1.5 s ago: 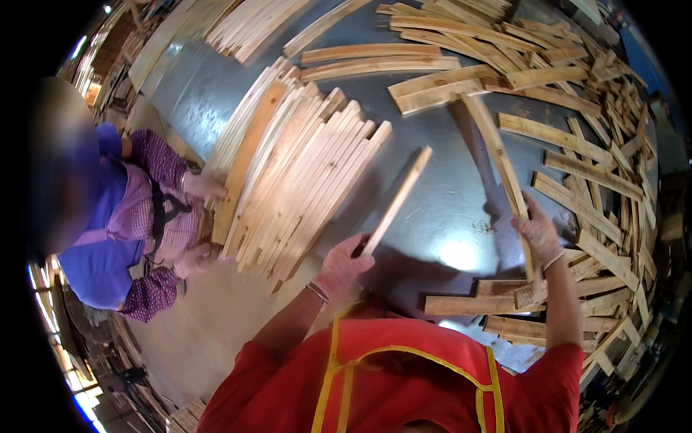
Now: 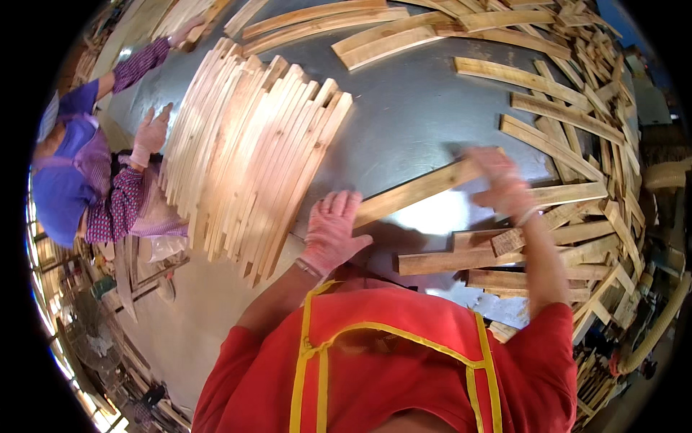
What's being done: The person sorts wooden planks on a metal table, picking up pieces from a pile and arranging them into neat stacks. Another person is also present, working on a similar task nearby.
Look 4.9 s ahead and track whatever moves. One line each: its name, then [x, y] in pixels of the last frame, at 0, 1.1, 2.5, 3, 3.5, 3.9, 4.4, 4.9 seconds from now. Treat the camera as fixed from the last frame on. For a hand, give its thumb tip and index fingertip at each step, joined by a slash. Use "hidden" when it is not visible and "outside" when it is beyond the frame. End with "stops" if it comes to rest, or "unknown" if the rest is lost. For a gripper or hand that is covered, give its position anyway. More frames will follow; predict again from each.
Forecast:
wooden plank: [416, 192] [344, 179] hidden hidden hidden hidden hidden hidden
wooden plank: hidden hidden hidden [533, 137] [459, 151] [372, 168] [326, 180] hidden
wooden plank: hidden hidden hidden [581, 224] [551, 219] [427, 195] [340, 178] [336, 177]
wooden plank: hidden hidden hidden hidden hidden [525, 173] [538, 166] [433, 199]
wooden plank: hidden hidden hidden hidden [620, 206] [620, 206] [620, 206] [496, 146]
left hand: [364, 239]/[355, 194] [257, 261]/[261, 260] [227, 201]/[217, 195] [293, 196]/[274, 163] [395, 212]/[393, 179] [337, 251]/[336, 229] [318, 266]/[312, 234] [385, 239]/[387, 203]
right hand: [475, 197]/[465, 158] [346, 148]/[353, 143] [263, 180]/[271, 161] [521, 183]/[539, 172] [563, 197]/[579, 200] [434, 176]/[438, 175] [475, 184]/[467, 157] [488, 160]/[507, 136]

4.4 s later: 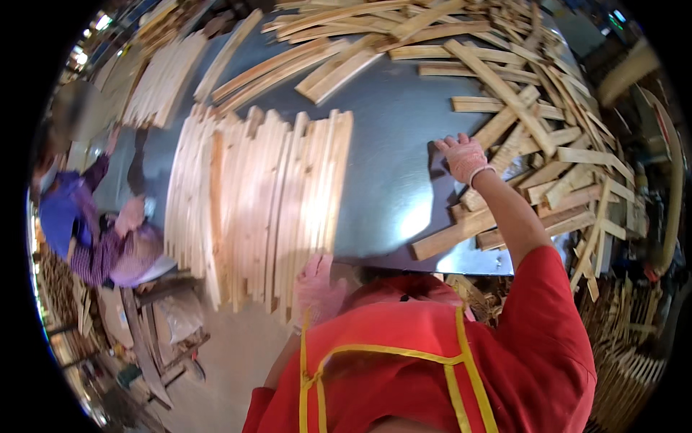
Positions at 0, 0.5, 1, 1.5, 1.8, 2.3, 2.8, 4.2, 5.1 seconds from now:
wooden plank: [497, 124] [423, 183] [411, 182] [340, 211] hidden hidden hidden hidden hidden
wooden plank: [502, 95] [462, 124] [458, 132] [351, 202] [349, 201] hidden hidden hidden hidden
rough-sawn wooden plank: [506, 157] [506, 157] [506, 157] [506, 157] [509, 155] [476, 174] [382, 199] hidden hidden
wooden plank: hidden hidden hidden hidden [543, 154] [504, 180] [465, 169] hidden hidden
bundle of pale planks: hidden hidden hidden hidden hidden hidden [326, 218] [375, 160] [351, 200]
left hand: [343, 281]/[328, 252] [394, 238]/[386, 205] [380, 257]/[369, 233] [350, 272]/[336, 251] [379, 268]/[371, 239] [434, 244]/[426, 208] [383, 279]/[369, 262] [366, 167]/[325, 158] [288, 238]/[288, 218]
right hand: [453, 163]/[437, 144] [455, 138]/[463, 113] [445, 128]/[458, 116] [370, 218]/[370, 208] [478, 202]/[468, 186] [522, 189]/[507, 158] [460, 152]/[459, 158] [395, 141]/[402, 128] [381, 230]/[384, 204]

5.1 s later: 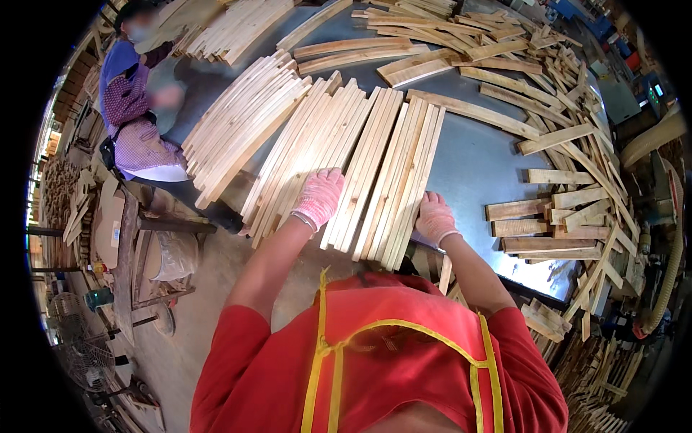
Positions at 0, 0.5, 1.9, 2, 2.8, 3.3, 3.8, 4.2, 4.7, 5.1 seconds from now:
bundle of pale planks: [398, 179] [390, 162] [378, 178] [378, 178] [378, 178] hidden hidden hidden hidden hidden
wooden plank: [557, 139] [557, 139] [539, 105] [539, 106] [444, 120] hidden hidden hidden hidden hidden
wooden plank: hidden hidden hidden hidden [483, 183] [467, 217] [557, 338] hidden hidden hidden
long wooden plank: hidden hidden hidden hidden hidden [585, 218] [585, 218] [578, 219] [529, 221] [415, 188]
wooden plank: hidden hidden hidden hidden hidden hidden hidden hidden [554, 245] [442, 202]
left hand: [333, 193]/[338, 176] [399, 221]/[390, 187] [433, 256]/[440, 226] [438, 254]/[445, 224] [412, 209]/[399, 174] [412, 231]/[430, 220] [511, 199]/[526, 175] [553, 183]/[565, 161] [491, 255]/[484, 241] [402, 261]/[379, 239]
right hand: [420, 212]/[427, 190] [412, 190]/[408, 171] [499, 142]/[518, 139] [498, 143]/[517, 141] [479, 184]/[479, 178] [480, 225]/[489, 193] [547, 334]/[545, 338] [531, 327]/[534, 332] [551, 237]/[534, 224] [438, 184]/[437, 186]

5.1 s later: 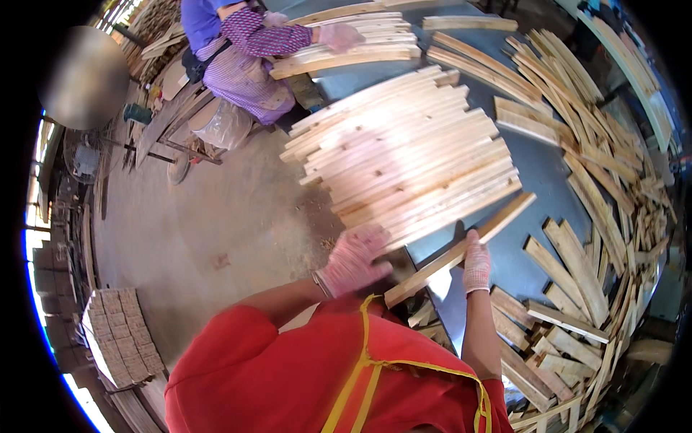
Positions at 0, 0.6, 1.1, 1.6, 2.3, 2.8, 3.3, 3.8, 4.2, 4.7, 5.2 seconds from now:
wooden plank: [463, 249] [442, 213] hidden hidden hidden hidden hidden hidden hidden hidden hidden
pair of wide wooden planks: [532, 122] [532, 122] [532, 122] [538, 161] [453, 207] [432, 173] [422, 175] hidden hidden hidden hidden
wooden plank: hidden hidden hidden hidden [548, 273] [548, 273] [559, 270] [475, 245] [435, 190] [432, 179] hidden
wooden plank: hidden hidden hidden hidden [579, 299] [579, 299] [582, 287] [485, 253] [448, 197] stops
rough-sawn wooden plank: hidden hidden hidden hidden [619, 250] [619, 250] [619, 250] [619, 250] [619, 250] [558, 247] [529, 230]
wooden plank: hidden hidden hidden hidden hidden hidden hidden hidden [583, 329] [583, 329] [541, 302]
left hand: [389, 269]/[386, 236] [339, 212]/[334, 198] [360, 209]/[356, 171] [382, 205]/[391, 171] [432, 212]/[433, 190] [398, 192]/[405, 166] [482, 285]/[504, 260] [388, 287]/[400, 267] [398, 244]/[417, 212] [462, 273]/[479, 241] [455, 262]/[467, 233]
right hand: [471, 232]/[470, 233] [445, 193]/[458, 194] [483, 147]/[490, 127] [491, 186]/[481, 167] [452, 215]/[470, 210] [434, 215]/[441, 197] [541, 278]/[562, 289] [433, 263]/[449, 254] [420, 210]/[430, 200] [530, 275]/[543, 273] [516, 294]/[540, 302]

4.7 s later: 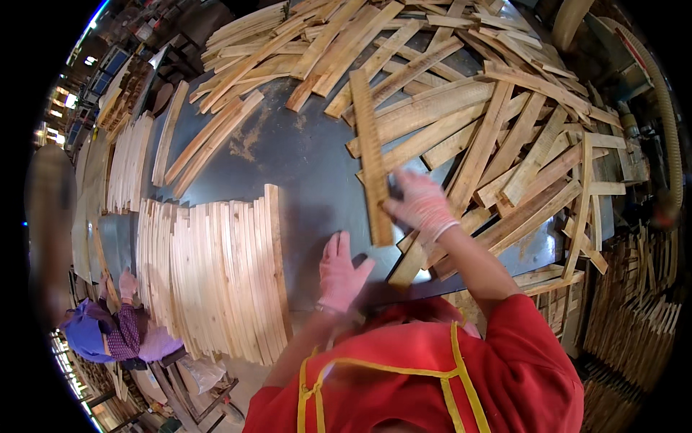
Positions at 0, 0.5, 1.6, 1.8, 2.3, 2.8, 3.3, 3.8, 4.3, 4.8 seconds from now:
rough-sawn wooden plank: [371, 157] [337, 189] hidden hidden hidden hidden hidden hidden hidden hidden
wooden plank: [481, 146] [423, 204] [357, 250] [334, 301] [300, 276] [282, 239] hidden hidden hidden hidden
wooden plank: hidden hidden [365, 158] [395, 211] [331, 240] [300, 239] [306, 240] [306, 240] hidden hidden
brown rough-sawn plank: hidden hidden hidden hidden [464, 149] [478, 136] [295, 269] [212, 275] [209, 285] [209, 285]
wooden plank: hidden hidden hidden hidden hidden hidden [467, 134] [383, 174] [317, 255] [308, 253]
wooden plank: hidden hidden hidden hidden hidden hidden [470, 67] [470, 67] [470, 67] [442, 89]
left hand: [368, 262]/[344, 233] [357, 263]/[336, 237] [338, 308]/[322, 285] [331, 331]/[331, 315] [345, 345]/[337, 327] [317, 300]/[299, 276] [317, 276]/[304, 251] [234, 277]/[216, 270] [346, 328]/[335, 317] [369, 291]/[354, 261]
right hand: [401, 189]/[410, 168] [422, 206]/[445, 178] [362, 196]/[368, 171] [383, 223]/[385, 207] [321, 257]/[333, 256] [459, 145]/[481, 133] [357, 229]/[333, 222] [406, 177]/[400, 152] [327, 268]/[326, 243] [427, 129]/[438, 109]

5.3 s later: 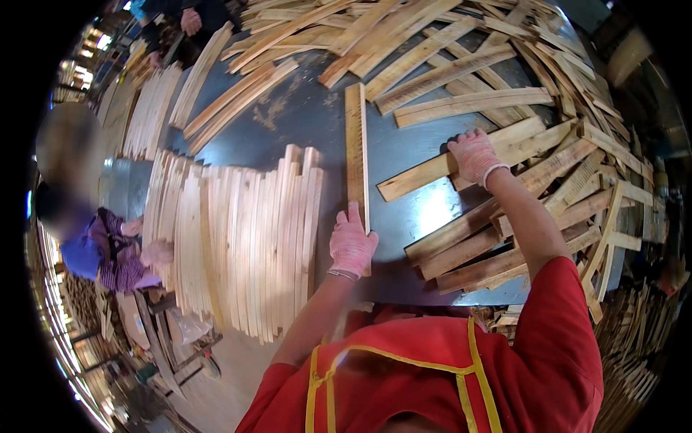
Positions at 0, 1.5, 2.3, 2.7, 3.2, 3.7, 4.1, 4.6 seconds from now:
wooden plank: [357, 157] [324, 225] hidden hidden hidden hidden hidden hidden
brown wooden plank: [460, 227] [476, 209] [347, 225] [331, 236] hidden hidden hidden hidden
knotty wooden plank: [454, 162] [444, 142] [359, 217] [345, 235] [346, 247] [346, 247] hidden hidden
pale wooden plank: hidden hidden hidden [309, 240] [230, 223] [226, 247] [226, 247] hidden
wooden plank: hidden hidden hidden [489, 148] [417, 136] [399, 230] [356, 256] [352, 243]
pale wooden plank: hidden hidden hidden hidden hidden hidden [322, 255] [234, 227]
left hand: [375, 236]/[349, 206] [427, 255]/[424, 217] [359, 291]/[343, 274] [340, 294]/[319, 277] [229, 241]/[224, 232] [300, 291]/[284, 276] [327, 294]/[308, 278] [237, 241]/[239, 243]
right hand: [462, 163]/[455, 145] [448, 167]/[431, 138] [347, 267]/[363, 256] [321, 149]/[328, 127] [461, 125]/[442, 106] [399, 218]/[402, 208] [318, 146]/[320, 120] [388, 229]/[400, 197]

